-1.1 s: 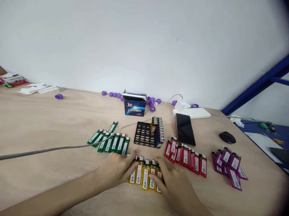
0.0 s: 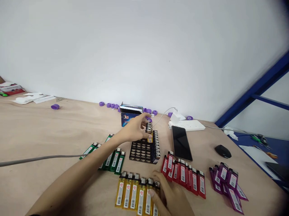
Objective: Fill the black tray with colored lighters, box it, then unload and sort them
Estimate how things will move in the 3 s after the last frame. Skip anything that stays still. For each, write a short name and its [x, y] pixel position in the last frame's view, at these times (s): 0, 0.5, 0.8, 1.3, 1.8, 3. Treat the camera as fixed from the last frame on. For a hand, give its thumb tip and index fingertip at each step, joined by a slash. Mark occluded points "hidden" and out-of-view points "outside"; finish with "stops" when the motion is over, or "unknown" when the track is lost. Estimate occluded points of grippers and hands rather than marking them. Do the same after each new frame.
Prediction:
bunch of yellow lighters: [149, 132] [161, 187] [166, 188] [157, 187] [139, 194] [131, 189]
left hand: [151, 137]/[152, 118] [163, 204]/[177, 172] [170, 193]/[182, 172] [167, 193]/[160, 167] [150, 194]/[145, 191] [133, 175]/[138, 161]
right hand: [153, 188]/[151, 175] [173, 197]/[155, 169] [170, 189]/[156, 171] [157, 191]/[149, 178] [143, 196]/[137, 187] [146, 195]/[150, 175]

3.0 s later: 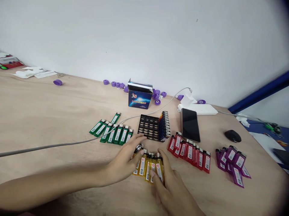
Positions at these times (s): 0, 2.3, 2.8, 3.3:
bunch of blue lighters: [165, 131] [162, 123] [165, 128] [170, 152]
right hand: [154, 167]/[157, 151] [161, 125]/[167, 113] [168, 121]/[176, 106] [164, 134]/[162, 118]

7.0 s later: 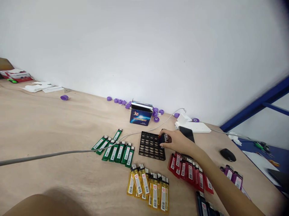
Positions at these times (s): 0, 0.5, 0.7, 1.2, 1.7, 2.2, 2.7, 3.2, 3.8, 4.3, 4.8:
bunch of blue lighters: [164, 139] [169, 139] [173, 158] [175, 177] [173, 188] [175, 196] [173, 200] outside outside stops
right hand: [162, 144]/[159, 138] [168, 145]/[164, 136] [174, 167]/[165, 151] [177, 179]/[162, 155] [167, 168]/[163, 170] [164, 174]/[170, 185] [162, 174]/[170, 186] [202, 182]/[207, 195] [204, 197]/[202, 195] [209, 201]/[205, 187] [218, 207]/[206, 192]

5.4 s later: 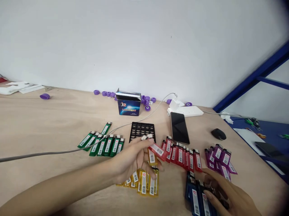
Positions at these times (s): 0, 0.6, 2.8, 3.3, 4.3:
bunch of blue lighters: [203, 198] [197, 197] stops
red lighter: [158, 150] [173, 201] [172, 149] stops
yellow lighter: [152, 156] [159, 189] [132, 166] hidden hidden
left hand: [155, 140]/[160, 153] [180, 186]/[170, 177] [146, 208]/[154, 195] [137, 189]/[148, 162] [143, 192]/[153, 159]
right hand: [208, 188]/[203, 169] [185, 186]/[178, 166] [183, 146]/[181, 144] [181, 149]/[178, 146] [180, 149]/[178, 146]

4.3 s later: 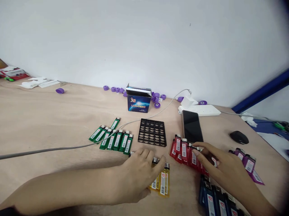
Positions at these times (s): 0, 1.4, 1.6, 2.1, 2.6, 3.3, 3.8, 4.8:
red lighter: [184, 149] [184, 149] [184, 149] [189, 155] [163, 156] [166, 165] [173, 177] [169, 145]
red lighter: hidden hidden [189, 153] [174, 152] [154, 151] [156, 161] [158, 168] hidden
left hand: [153, 189]/[165, 157] [126, 153]/[143, 134] [128, 147]/[147, 131] [173, 172]/[169, 138] [183, 166]/[188, 163] [190, 173]/[194, 176] [198, 186]/[208, 192] unknown
right hand: [195, 150]/[192, 146] [186, 163]/[183, 141] [187, 160]/[183, 141] [188, 163]/[192, 135] [159, 170]/[162, 132] [168, 148]/[161, 149] [165, 156]/[156, 155] [173, 132]/[171, 134]

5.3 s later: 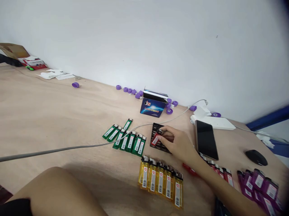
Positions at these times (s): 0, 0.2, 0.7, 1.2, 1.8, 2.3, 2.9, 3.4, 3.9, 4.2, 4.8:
red lighter: hidden hidden [169, 143] [175, 129] [160, 135] [159, 137] [161, 138] stops
bunch of red lighters: hidden hidden hidden hidden hidden hidden [234, 185] [234, 185] [234, 185] [232, 182] [230, 179]
right hand: [158, 136]/[158, 134] [158, 137]/[156, 135] [164, 140]/[160, 136] [178, 127]/[176, 128] [167, 128]/[164, 130] [165, 132]/[160, 134] [165, 137]/[160, 142] [198, 134]/[185, 127] [232, 161]/[224, 156] [218, 181]/[209, 158] [215, 182]/[210, 155]

